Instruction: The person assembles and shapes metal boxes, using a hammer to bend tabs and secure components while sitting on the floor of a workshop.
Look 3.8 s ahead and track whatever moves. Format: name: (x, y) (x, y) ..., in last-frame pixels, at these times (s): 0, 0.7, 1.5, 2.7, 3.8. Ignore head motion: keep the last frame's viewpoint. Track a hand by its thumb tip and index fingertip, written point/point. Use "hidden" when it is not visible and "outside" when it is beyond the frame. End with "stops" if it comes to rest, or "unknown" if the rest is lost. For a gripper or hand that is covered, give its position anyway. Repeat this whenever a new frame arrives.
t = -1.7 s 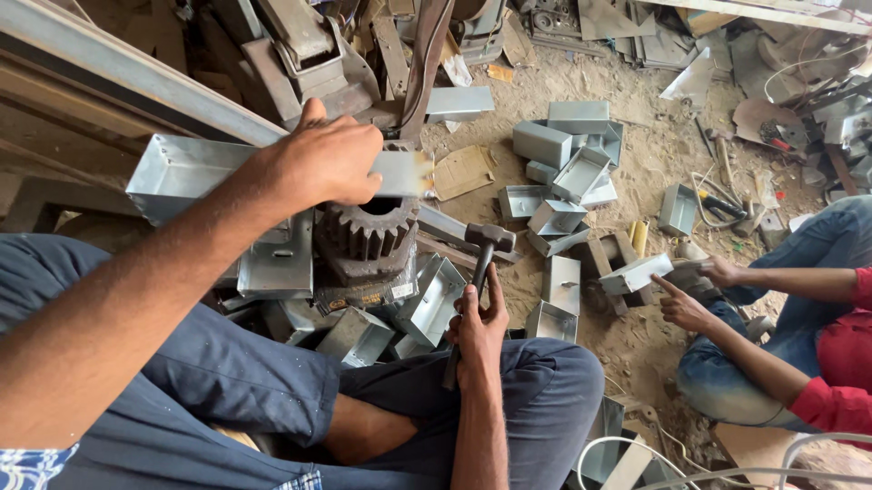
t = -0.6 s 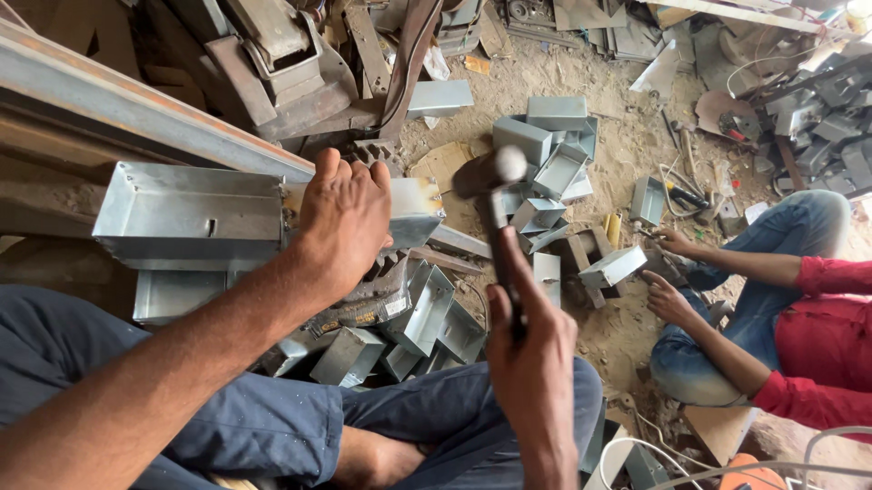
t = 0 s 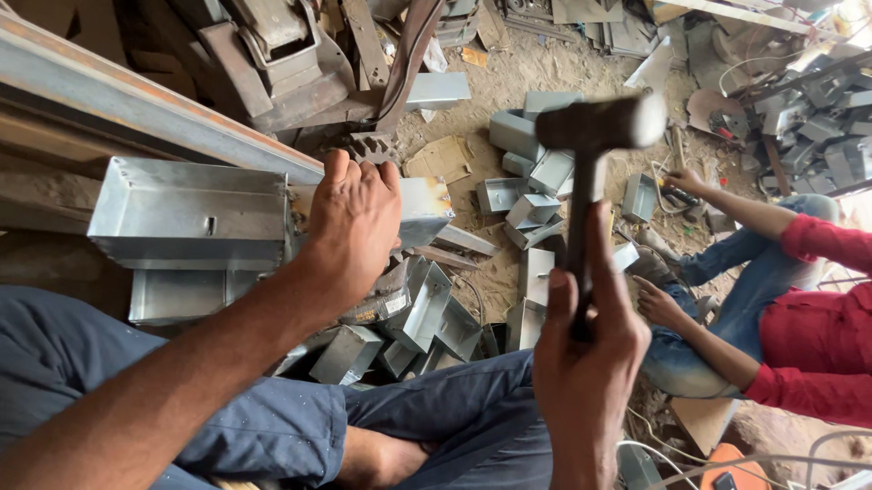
small steel hammer: (589, 191) (463, 193) (513, 220) (535, 306) (512, 221)
welded sheet metal box: (402, 212) (405, 216) (404, 211) (408, 165) (404, 171)
left hand: (391, 243)/(368, 179) (358, 224)/(356, 185) (366, 220)/(361, 172) (432, 221)/(366, 156) (428, 226)/(362, 155)
right hand: (563, 274)/(600, 215) (470, 238)/(483, 187) (503, 301)/(526, 238) (516, 371)/(551, 323) (504, 289)/(532, 218)

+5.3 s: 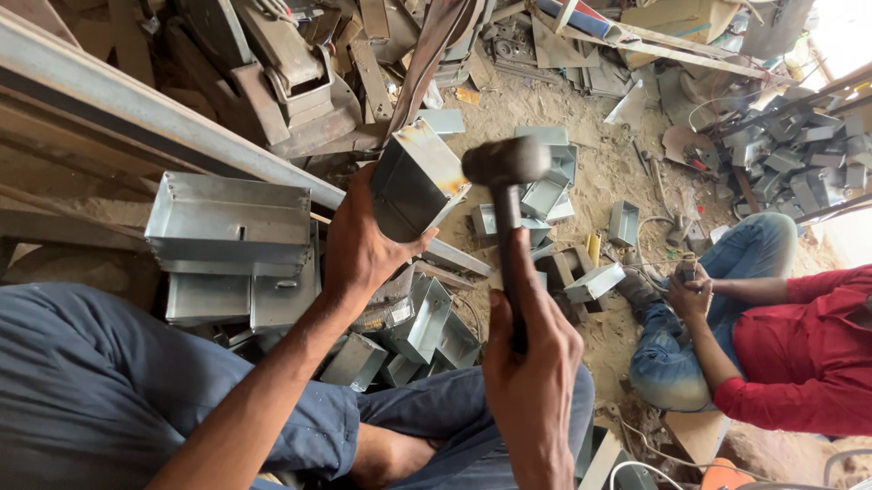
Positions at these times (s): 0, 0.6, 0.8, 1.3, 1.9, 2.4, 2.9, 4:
small steel hammer: (507, 215) (492, 222) (526, 204) (529, 285) (519, 305) (517, 311) (504, 293) (431, 254)
welded sheet metal box: (418, 181) (415, 183) (418, 182) (414, 183) (392, 209) (417, 214) (377, 200) (382, 212)
left hand: (433, 231)/(378, 166) (432, 233)/(381, 168) (433, 233)/(378, 167) (430, 204)/(403, 184) (386, 194)/(435, 160) (381, 214)/(403, 181) (389, 189)/(362, 160) (385, 192)/(369, 180)
right hand: (503, 297)/(524, 235) (495, 290)/(510, 232) (508, 286)/(536, 230) (518, 318)/(540, 285) (507, 330)/(528, 301) (506, 334)/(525, 306) (492, 322)/(512, 290) (450, 312)/(461, 263)

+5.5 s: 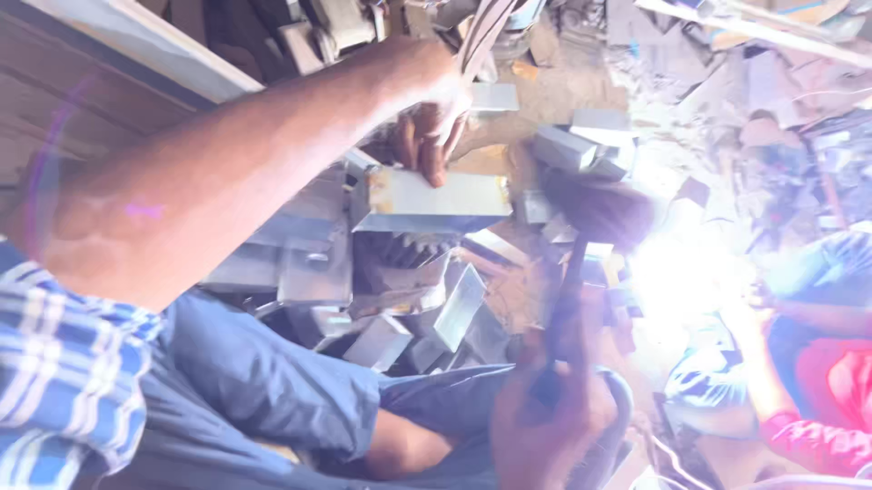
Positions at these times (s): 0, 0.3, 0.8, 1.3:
small steel hammer: (576, 259) (466, 248) (451, 261) (538, 280)
left hand: (436, 184)/(424, 163) (439, 181)/(431, 159) (439, 181)/(431, 160) (455, 201)/(450, 160)
right hand: (522, 326)/(563, 268) (481, 319)/(507, 266) (455, 337)/(472, 272) (504, 339)/(555, 293)

